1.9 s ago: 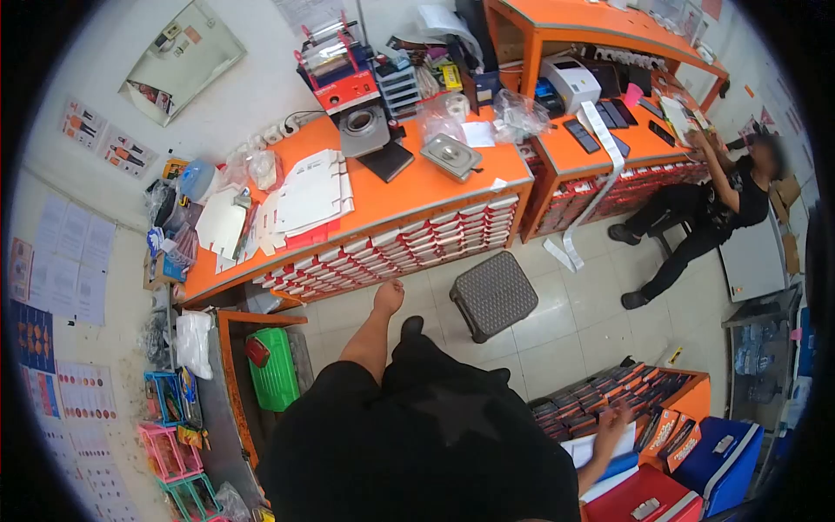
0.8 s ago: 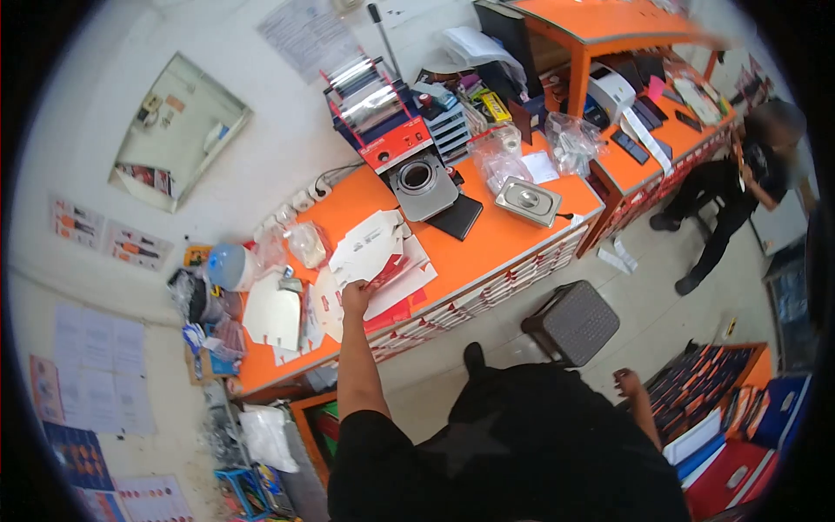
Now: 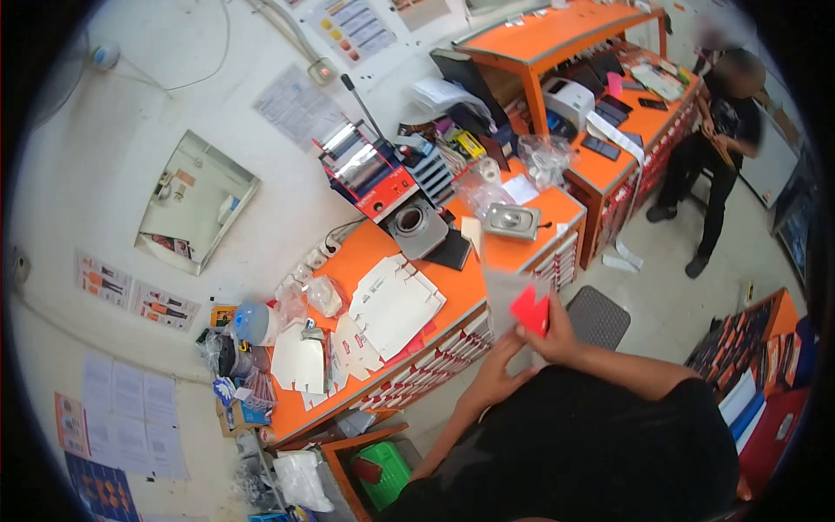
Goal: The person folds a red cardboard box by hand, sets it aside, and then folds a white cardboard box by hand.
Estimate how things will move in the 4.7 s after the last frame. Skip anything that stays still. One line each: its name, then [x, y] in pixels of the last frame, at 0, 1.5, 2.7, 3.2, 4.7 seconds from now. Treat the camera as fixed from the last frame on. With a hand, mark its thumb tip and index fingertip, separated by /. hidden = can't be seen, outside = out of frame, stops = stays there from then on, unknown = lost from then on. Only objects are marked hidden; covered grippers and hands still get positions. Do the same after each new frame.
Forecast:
red and white cardboard box: [518, 303] [421, 333] [373, 419] [341, 429] [319, 464]
left hand: [528, 361]/[520, 333] [444, 337]/[462, 335] [373, 410]/[377, 402] [340, 414]/[344, 409] [299, 472]/[293, 474]
right hand: [512, 339]/[523, 284] [461, 358]/[447, 338] [393, 416]/[396, 397] [362, 419]/[365, 407] [294, 493]/[297, 492]

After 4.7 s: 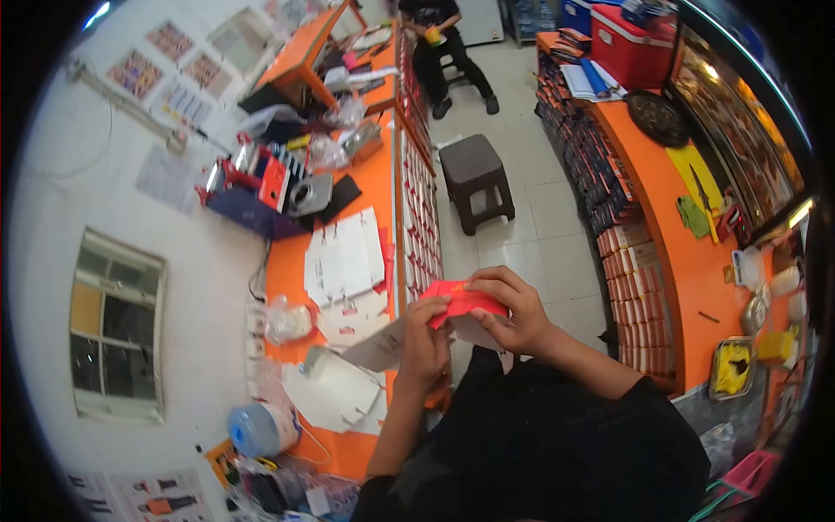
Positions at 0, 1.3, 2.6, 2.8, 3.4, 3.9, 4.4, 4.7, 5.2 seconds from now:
red and white cardboard box: [446, 317] [456, 305] [327, 384] stops
red and white cardboard box: [346, 256] [346, 256] [342, 253] [345, 252] [488, 260] [466, 293] [489, 307] stops
left hand: [443, 313]/[440, 304] [488, 338]/[487, 308] [382, 261]/[362, 266] [382, 267]/[372, 271] [493, 331]/[497, 308] [466, 301]/[470, 286] [492, 307]/[506, 300] [484, 306]/[498, 310] [497, 313]/[511, 316]
right hand: [474, 312]/[471, 288] [500, 288]/[499, 262] [560, 316]/[561, 318] [567, 344]/[569, 347] [505, 285]/[518, 261] [508, 343]/[501, 302] [527, 350]/[526, 323] [521, 343]/[517, 309] [517, 331]/[516, 300]

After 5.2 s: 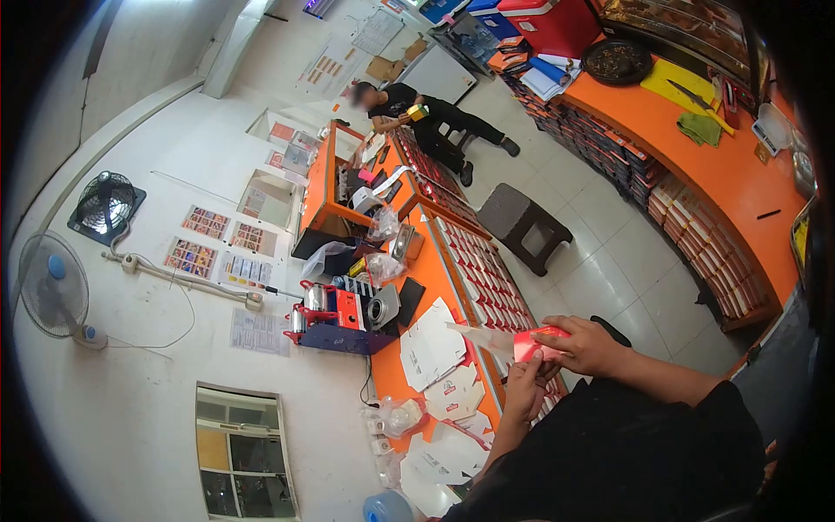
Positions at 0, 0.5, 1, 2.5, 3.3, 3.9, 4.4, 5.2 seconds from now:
red and white cardboard box: [519, 346] [508, 341] [468, 373] [392, 431] [380, 412] [399, 400] [406, 413] [445, 453]
left hand: [532, 348]/[547, 345] [486, 341]/[480, 329] [490, 357]/[490, 347] [449, 421]/[420, 418] [413, 405]/[408, 399] [433, 395]/[434, 386] [481, 405]/[433, 397] [446, 420]/[434, 431]
right hand: [553, 357]/[536, 333] [538, 355]/[533, 312] [515, 359]/[508, 329] [474, 382]/[475, 373] [433, 403]/[413, 393] [435, 395]/[427, 380] [440, 402]/[429, 388] [550, 343]/[558, 346]

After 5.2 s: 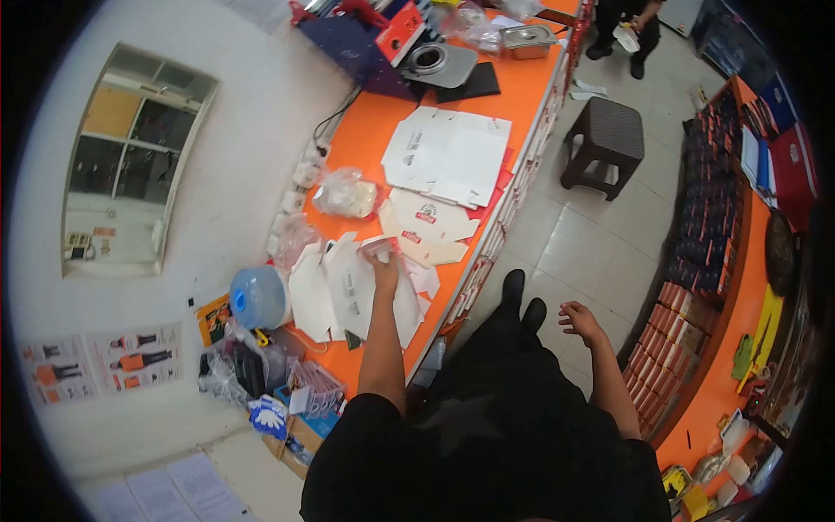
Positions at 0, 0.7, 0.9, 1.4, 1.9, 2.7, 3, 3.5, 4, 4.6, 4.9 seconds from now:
red and white cardboard box: [446, 154] [437, 150] [423, 156] [457, 284] [366, 312] [396, 312] [400, 344] [444, 374] [452, 382] [461, 375] [473, 379]
left hand: [398, 249]/[371, 245] [479, 168]/[472, 165] [453, 181]/[457, 177] [444, 317]/[472, 300] [412, 318]/[421, 311] [445, 334]/[468, 343] [417, 321]/[430, 297] [463, 336]/[479, 329] [473, 342]/[485, 337] [473, 346]/[488, 345] [471, 340]/[492, 341]
right hand: [561, 302]/[559, 306] [578, 327]/[571, 328] [552, 329]/[555, 317] [482, 304]/[490, 278] [433, 341]/[428, 315] [460, 349]/[447, 324] [469, 368]/[469, 339] [509, 359]/[547, 322] [507, 368]/[521, 348] [509, 379]/[524, 362] [503, 380]/[515, 365]

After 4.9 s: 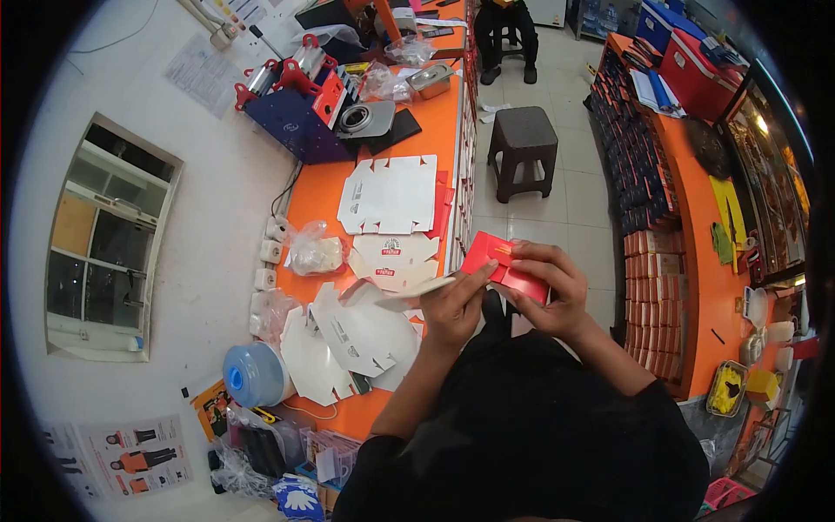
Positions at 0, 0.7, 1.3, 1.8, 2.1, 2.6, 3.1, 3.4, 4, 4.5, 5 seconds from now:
red and white cardboard box: [489, 269] [383, 319] [355, 317] [366, 317] [360, 284] stops
red and white cardboard box: [389, 194] [389, 194] [389, 194] [389, 194] [389, 194] [389, 199] [374, 193] [388, 197] [387, 200] [411, 155] [548, 249]
left hand: [473, 278]/[490, 259] [438, 321]/[393, 299] [369, 291]/[344, 289] [354, 287]/[348, 276] [391, 223]/[373, 214] [419, 215]/[410, 211] [386, 202]/[378, 207] [417, 220]/[411, 223] [412, 225]/[408, 222] [471, 221]/[464, 194] [552, 273]/[547, 250]
right hand: [516, 287]/[518, 261] [488, 272]/[453, 254] [514, 287]/[505, 290] [519, 259]/[512, 266] [547, 234]/[541, 243] [584, 257]/[575, 266] [630, 283]/[619, 289] [625, 254]/[613, 260] [622, 283]/[611, 289] [593, 271]/[592, 235] [583, 298]/[577, 271]

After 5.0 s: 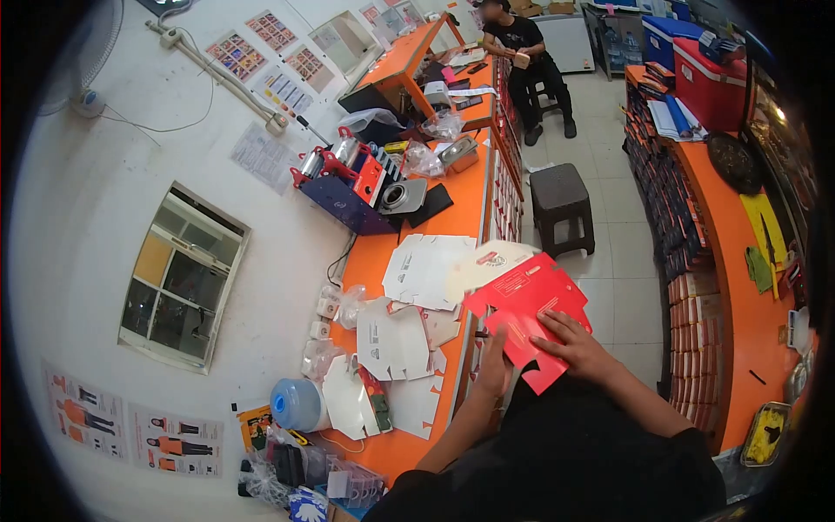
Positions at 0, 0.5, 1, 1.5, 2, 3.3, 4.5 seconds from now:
red and white cardboard box: [524, 307] [520, 327] [534, 332] [527, 336] [543, 332] [552, 321] [528, 329]
left hand: [511, 327]/[517, 307] [543, 331]/[554, 329] [542, 336]/[553, 348] [549, 345]/[560, 360] [533, 332]/[542, 320] [549, 326]/[560, 314] [520, 341]/[528, 331]
right hand: [554, 351]/[540, 325] [569, 344]/[562, 313] [559, 363]/[551, 331] [558, 362]/[551, 328] [570, 360]/[571, 327] [583, 332]/[596, 305] [555, 351]/[557, 328]

